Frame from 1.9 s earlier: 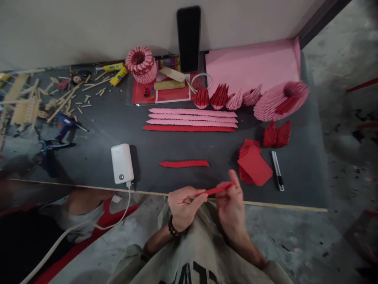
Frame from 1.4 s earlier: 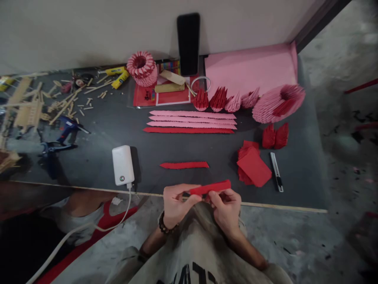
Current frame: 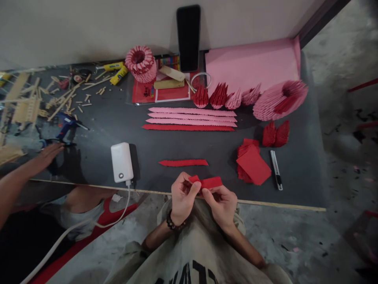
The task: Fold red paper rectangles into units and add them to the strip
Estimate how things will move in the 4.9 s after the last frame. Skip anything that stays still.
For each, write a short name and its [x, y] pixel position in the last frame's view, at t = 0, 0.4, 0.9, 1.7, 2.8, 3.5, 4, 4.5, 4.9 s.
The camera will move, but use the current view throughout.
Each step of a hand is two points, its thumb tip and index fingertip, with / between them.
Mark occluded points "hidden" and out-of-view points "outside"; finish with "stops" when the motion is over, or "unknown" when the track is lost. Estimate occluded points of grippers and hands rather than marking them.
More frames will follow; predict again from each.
red paper rectangle: [205, 182] [204, 182] [202, 179] [207, 183] [205, 191] [206, 199] [202, 183] [202, 184] [202, 186]
left hand: [200, 181]/[194, 186] [199, 180]/[190, 171] [201, 181]/[200, 189] [207, 190]/[204, 193] [202, 187]/[201, 192] [198, 189]/[206, 185] [203, 183]/[198, 184] [204, 185]/[205, 184] [206, 183]/[207, 185]
right hand: [203, 189]/[204, 194] [203, 187]/[204, 193] [205, 188]/[207, 191] [208, 185]/[209, 185] [207, 188]/[208, 179] [210, 196]/[208, 200] [208, 186]/[207, 187] [209, 187]/[207, 185] [210, 187]/[208, 184]

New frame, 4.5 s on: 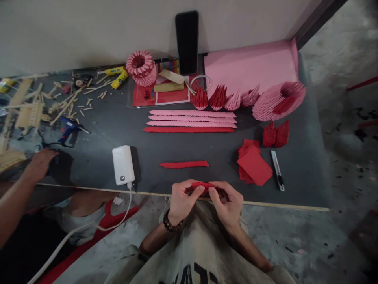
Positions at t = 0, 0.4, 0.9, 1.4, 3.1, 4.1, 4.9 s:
left hand: [206, 186]/[206, 186] [207, 185]/[208, 187] [204, 183]/[207, 187] [206, 184]/[207, 187] [203, 185]/[205, 195] [204, 183]/[207, 183] [206, 187]/[205, 187]
right hand: [210, 189]/[208, 187] [212, 189]/[209, 185] [213, 196]/[207, 194] [210, 195]/[204, 194] unknown

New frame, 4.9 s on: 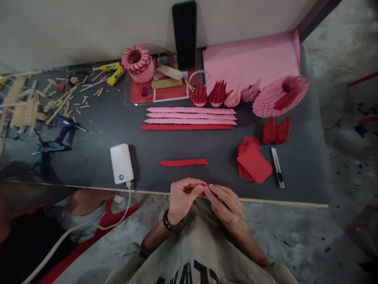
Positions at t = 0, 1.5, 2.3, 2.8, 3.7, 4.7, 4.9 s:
red paper rectangle: [204, 188] [207, 186] [207, 190] [209, 192] [229, 182] [213, 198] [213, 200]
short strip of red folded units: [184, 162] [184, 162] [184, 162] [184, 162] [184, 162] [183, 185] [183, 186]
left hand: [205, 185]/[204, 184] [209, 187]/[209, 186] [210, 196]/[209, 190] [210, 193]/[209, 192] [202, 164]/[205, 157] [202, 196]/[204, 192] [204, 197]/[207, 194]
right hand: [210, 194]/[205, 193] [211, 184]/[211, 181] unknown

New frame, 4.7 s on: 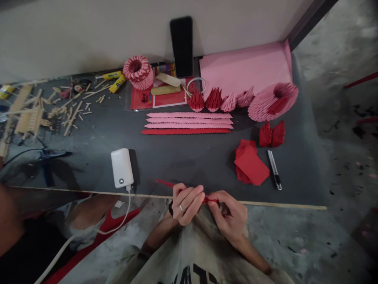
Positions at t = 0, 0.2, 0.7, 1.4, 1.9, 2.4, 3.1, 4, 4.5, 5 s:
red paper rectangle: [210, 200] [210, 202] [210, 203] [210, 195] [207, 194] [206, 193] hidden hidden hidden hidden
short strip of red folded units: [181, 189] [181, 189] [181, 189] [180, 189] [179, 186] [180, 186] [179, 177] [180, 167] stops
red paper rectangle: [253, 166] [253, 166] [253, 166] [253, 166] [253, 166] [253, 166] [250, 163] [201, 197] [198, 193] [201, 193]
left hand: [200, 199]/[202, 196] [201, 200]/[204, 197] [201, 200]/[203, 198] [198, 197]/[205, 192] [200, 194]/[206, 188] [201, 193]/[207, 187] [196, 188]/[196, 176] [198, 199]/[205, 194] [198, 195]/[200, 196] [198, 194]/[198, 195]
right hand: [210, 200]/[208, 199] [211, 202]/[209, 201] [209, 204]/[208, 203] [214, 199]/[211, 194] [210, 197]/[207, 194] [207, 196]/[206, 195] [245, 180]/[244, 168] [210, 203]/[209, 201] [209, 200]/[210, 198] [214, 200]/[212, 200]

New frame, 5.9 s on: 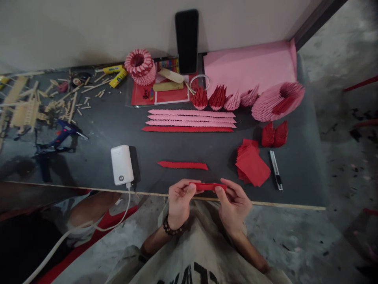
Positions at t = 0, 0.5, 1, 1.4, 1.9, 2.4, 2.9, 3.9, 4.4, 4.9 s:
red paper rectangle: [208, 187] [208, 185] [215, 186] [196, 182] [203, 184] [206, 189] [206, 190] [204, 184] [207, 183] [208, 184]
left hand: [197, 183]/[199, 182] [196, 182]/[199, 184] [200, 183]/[202, 184] [184, 182]/[187, 184] [194, 185]/[195, 183] [199, 190]/[204, 192] [201, 195]/[201, 197] [202, 182]/[195, 184] [206, 185]/[197, 172] [203, 184]/[200, 192]
right hand: [216, 187]/[222, 181] [221, 183]/[228, 179] [204, 187]/[219, 170] [235, 179]/[244, 169] [203, 187]/[203, 192] [205, 188]/[205, 196] [204, 192]/[204, 199] [205, 192]/[204, 196] [208, 188]/[209, 197] [210, 192]/[211, 185]

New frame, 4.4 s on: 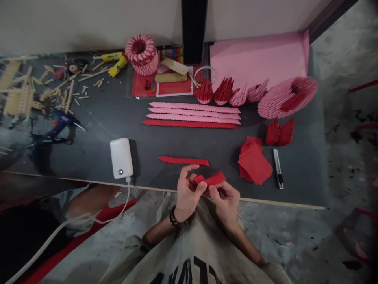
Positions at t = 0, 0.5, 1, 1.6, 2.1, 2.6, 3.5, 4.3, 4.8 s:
red paper rectangle: [210, 180] [210, 180] [210, 180] [212, 178] [210, 182] [209, 192] [206, 182] [202, 185] [200, 184]
left hand: [208, 182]/[198, 168] [205, 180]/[201, 188] [212, 185]/[207, 191] [209, 183]/[208, 187] [206, 184]/[207, 186] [205, 186]/[209, 183] stops
right hand: [209, 185]/[210, 193] [211, 188]/[212, 181] [217, 186]/[214, 185] [214, 181]/[215, 180] [210, 183]/[212, 176] [210, 190]/[210, 192] [211, 182]/[211, 182] [211, 189]/[208, 188] [211, 192]/[207, 192]

